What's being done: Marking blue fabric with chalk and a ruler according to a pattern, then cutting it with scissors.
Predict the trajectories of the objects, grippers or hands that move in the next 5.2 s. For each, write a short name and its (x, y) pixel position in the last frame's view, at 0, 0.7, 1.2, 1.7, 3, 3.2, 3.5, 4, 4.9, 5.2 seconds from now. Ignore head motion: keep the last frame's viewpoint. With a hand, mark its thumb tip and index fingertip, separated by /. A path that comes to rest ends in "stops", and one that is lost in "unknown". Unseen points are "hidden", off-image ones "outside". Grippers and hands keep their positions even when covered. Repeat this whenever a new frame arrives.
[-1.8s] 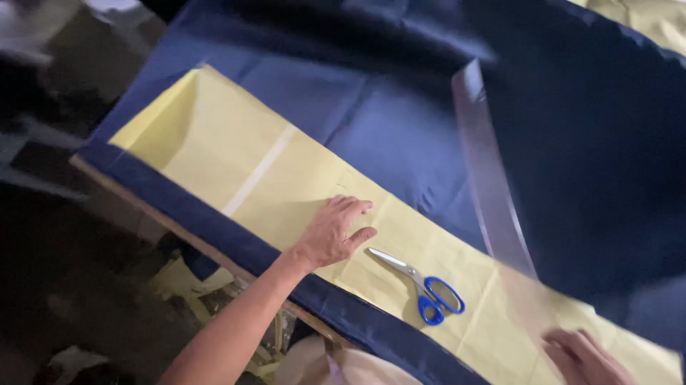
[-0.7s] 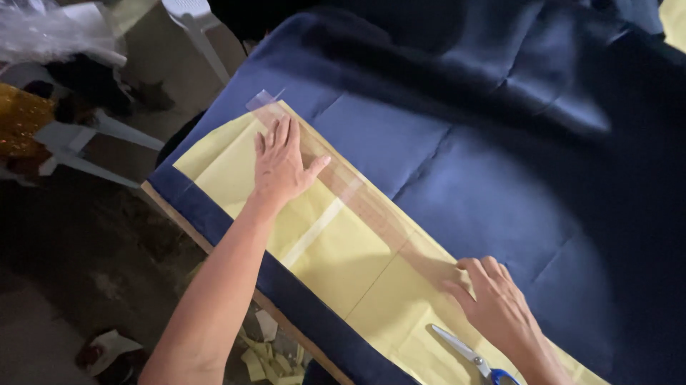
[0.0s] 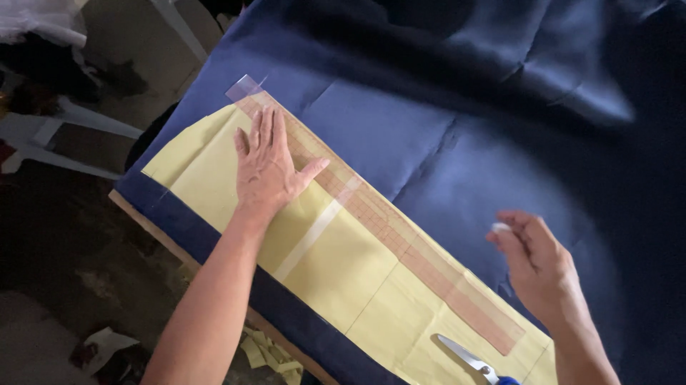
clear grid ruler: (370, 212) (367, 208) (360, 198) (349, 195) (375, 219) (371, 215) (376, 221) (411, 245) (435, 269) (435, 267)
white tailor's chalk: (499, 228) (359, 152) (314, 125) (269, 88) (358, 162) (354, 166) (382, 187) (436, 226) (521, 276) (477, 266)
left hand: (328, 161)/(276, 109) (325, 160)/(276, 108) (328, 163)/(276, 111) (328, 163)/(276, 110) (382, 209)/(332, 152) (381, 210)/(330, 151) (384, 212)/(333, 154) (421, 253)/(376, 189) (447, 290)/(425, 231) (478, 365)/(462, 291)
right hand: (503, 234)/(498, 220) (356, 150)/(357, 149) (315, 122)/(316, 120) (269, 87)/(274, 86) (361, 163)/(360, 161) (356, 166)/(358, 167) (407, 217)/(414, 222) (435, 227)/(436, 223) (523, 280)/(522, 273) (475, 268)/(476, 262)

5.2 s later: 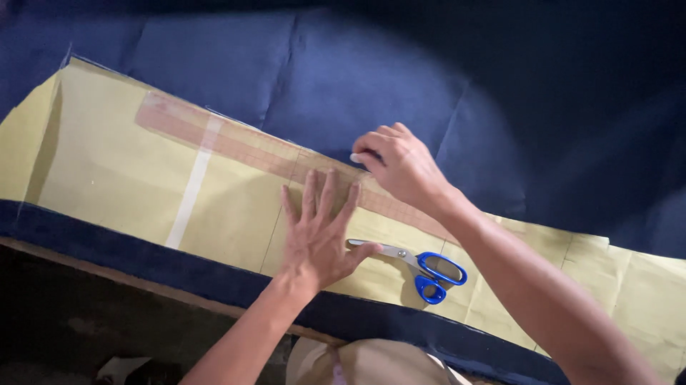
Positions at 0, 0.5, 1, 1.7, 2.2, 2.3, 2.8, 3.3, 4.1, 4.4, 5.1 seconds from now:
clear grid ruler: (319, 174) (321, 175) (378, 193) (399, 204) (429, 212) (427, 215) (445, 222) (470, 231) (490, 235) (481, 231) (510, 243)
white tailor's chalk: (356, 157) (383, 167) (409, 176) (464, 192) (447, 197) (446, 197) (557, 224) outside (474, 206) (470, 206) (504, 213)
left hand: (384, 248)/(356, 188) (385, 246)/(359, 184) (435, 271)/(409, 209) (445, 271)/(422, 208) (491, 281)/(460, 220) (483, 280)/(460, 219) (494, 291)/(483, 229) (521, 291)/(512, 233) (532, 297)/(509, 240) (529, 295)/(505, 239) (562, 305)/(538, 242)
right hand: (354, 159)/(355, 155) (354, 168)/(353, 162) (406, 180)/(407, 174) (462, 195)/(464, 194) (447, 200)/(451, 199) (446, 200)/(452, 201) (560, 226)/(561, 216) outside (474, 207)/(472, 202) (470, 210)/(472, 204) (502, 216)/(502, 210)

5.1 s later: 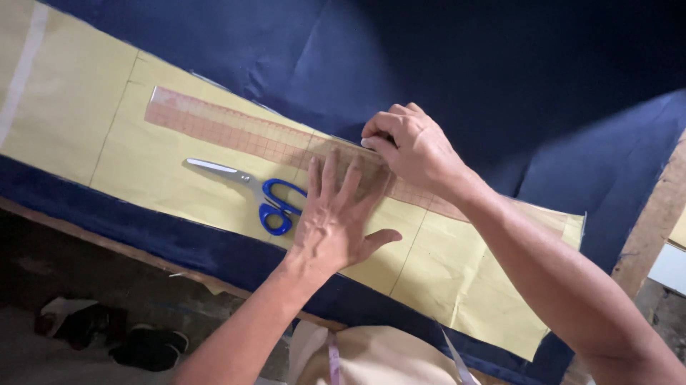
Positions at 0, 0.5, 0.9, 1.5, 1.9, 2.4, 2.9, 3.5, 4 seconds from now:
clear grid ruler: (359, 171) (362, 170) (382, 174) (390, 178) (408, 180) (418, 185) (434, 189) (444, 189) (448, 142)
white tailor's chalk: (367, 142) (387, 148) (403, 153) (456, 153) (436, 165) (484, 163) (467, 174) (664, 221) outside
left hand: (405, 242)/(390, 173) (402, 236)/(389, 171) (435, 246)/(420, 176) (443, 245)/(427, 179) (467, 250)/(448, 183) (474, 254)/(458, 186) (493, 255)/(474, 192) (454, 213)/(446, 183) (456, 143)/(464, 122)
right hand: (363, 145)/(366, 139) (401, 151)/(400, 150) (399, 156)/(401, 148) (453, 156)/(456, 152) (437, 167)/(437, 162) (483, 167)/(488, 164) (466, 179)/(467, 174) (680, 222)/(673, 218) outside

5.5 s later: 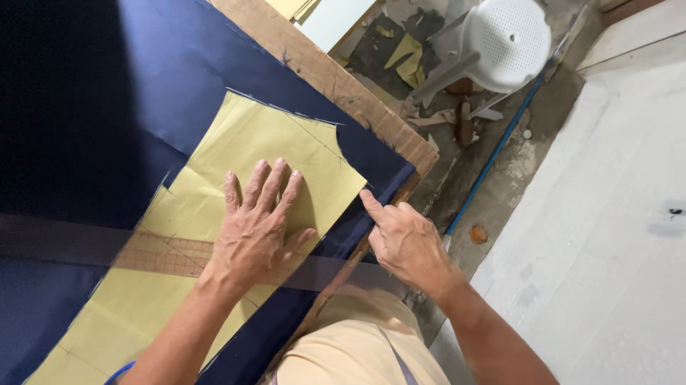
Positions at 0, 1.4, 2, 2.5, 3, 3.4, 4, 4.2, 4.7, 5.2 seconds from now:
clear grid ruler: (182, 257) (193, 232) (183, 234) (178, 232) (208, 239) (213, 224) (214, 146) (212, 141) (194, 150) (194, 152)
white tailor's chalk: hidden (226, 209) (168, 187) (114, 172) (367, 322) (463, 120) outside (195, 92) (157, 185) (158, 148)
left hand: (316, 236)/(299, 175) (215, 244)/(139, 201) (205, 253)/(152, 197) (208, 257)/(155, 199) (225, 280)/(204, 223) (278, 245)/(206, 204) (279, 183)/(212, 169) (279, 183)/(213, 167) (268, 179)/(208, 169) (273, 174)/(205, 163)
right hand: (379, 230)/(361, 192) (220, 202)/(216, 192) (165, 186)/(173, 181) (111, 171)/(128, 169) (368, 324)/(370, 321) (474, 121)/(466, 119) outside (198, 90)/(181, 88) (163, 185)/(156, 181) (156, 146)/(155, 143)

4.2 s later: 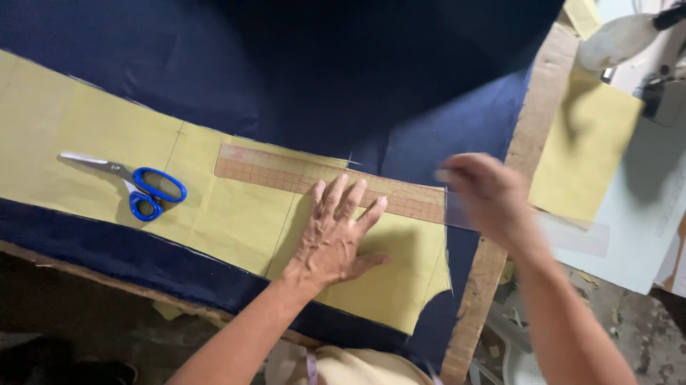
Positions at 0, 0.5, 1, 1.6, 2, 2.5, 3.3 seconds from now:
clear grid ruler: (407, 200) (398, 192) (397, 193) (403, 192) (415, 196) (423, 196) (439, 194)
white tailor's chalk: (443, 174) (350, 161) (385, 158) (397, 165) (405, 169) hidden hidden
left hand: (388, 262)/(382, 202) (394, 258)/(381, 202) (401, 263)/(387, 200) (410, 255)/(392, 200) (425, 264)/(405, 208) (431, 259)/(410, 206) (448, 263)/(427, 205)
right hand: (444, 175)/(442, 164) (352, 167)/(353, 159) (387, 158)/(389, 155) (375, 173)/(378, 175) (407, 169)/(407, 164) (404, 182)/(406, 180) (432, 182)/(434, 185)

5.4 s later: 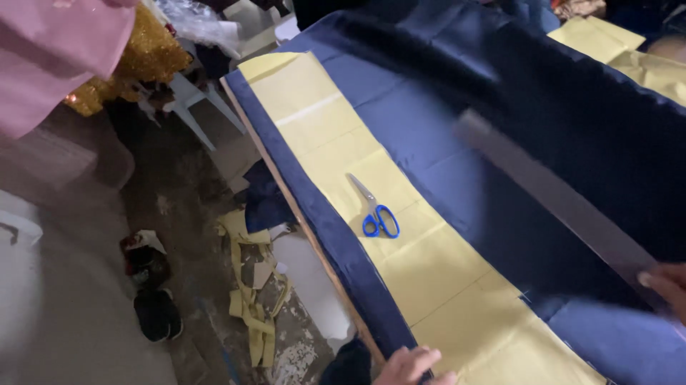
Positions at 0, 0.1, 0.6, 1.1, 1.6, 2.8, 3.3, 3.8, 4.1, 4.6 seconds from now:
clear grid ruler: (584, 219) (566, 226) stops
white tailor's chalk: (644, 278) (618, 258) hidden hidden hidden hidden hidden hidden hidden hidden
yellow paper pattern: (386, 209) (386, 209) (386, 209) (398, 223) (368, 185) (362, 188) stops
lilac measuring tape: hidden hidden hidden hidden hidden (271, 244) (296, 254) (272, 260) (266, 163) (257, 98)
left hand: (437, 382)/(453, 373) (417, 379)/(431, 358) (336, 260)/(339, 226) (258, 74)/(237, 55) (319, 151)/(315, 151) (320, 306)/(341, 323) (261, 228)/(252, 219) (219, 210)/(216, 213) (244, 141)/(244, 150) (244, 79)/(243, 89)
right hand: (632, 265)/(637, 261) (619, 256)/(620, 254) (556, 274)/(553, 270) (480, 284)/(478, 280) (434, 276)/(436, 273) unknown

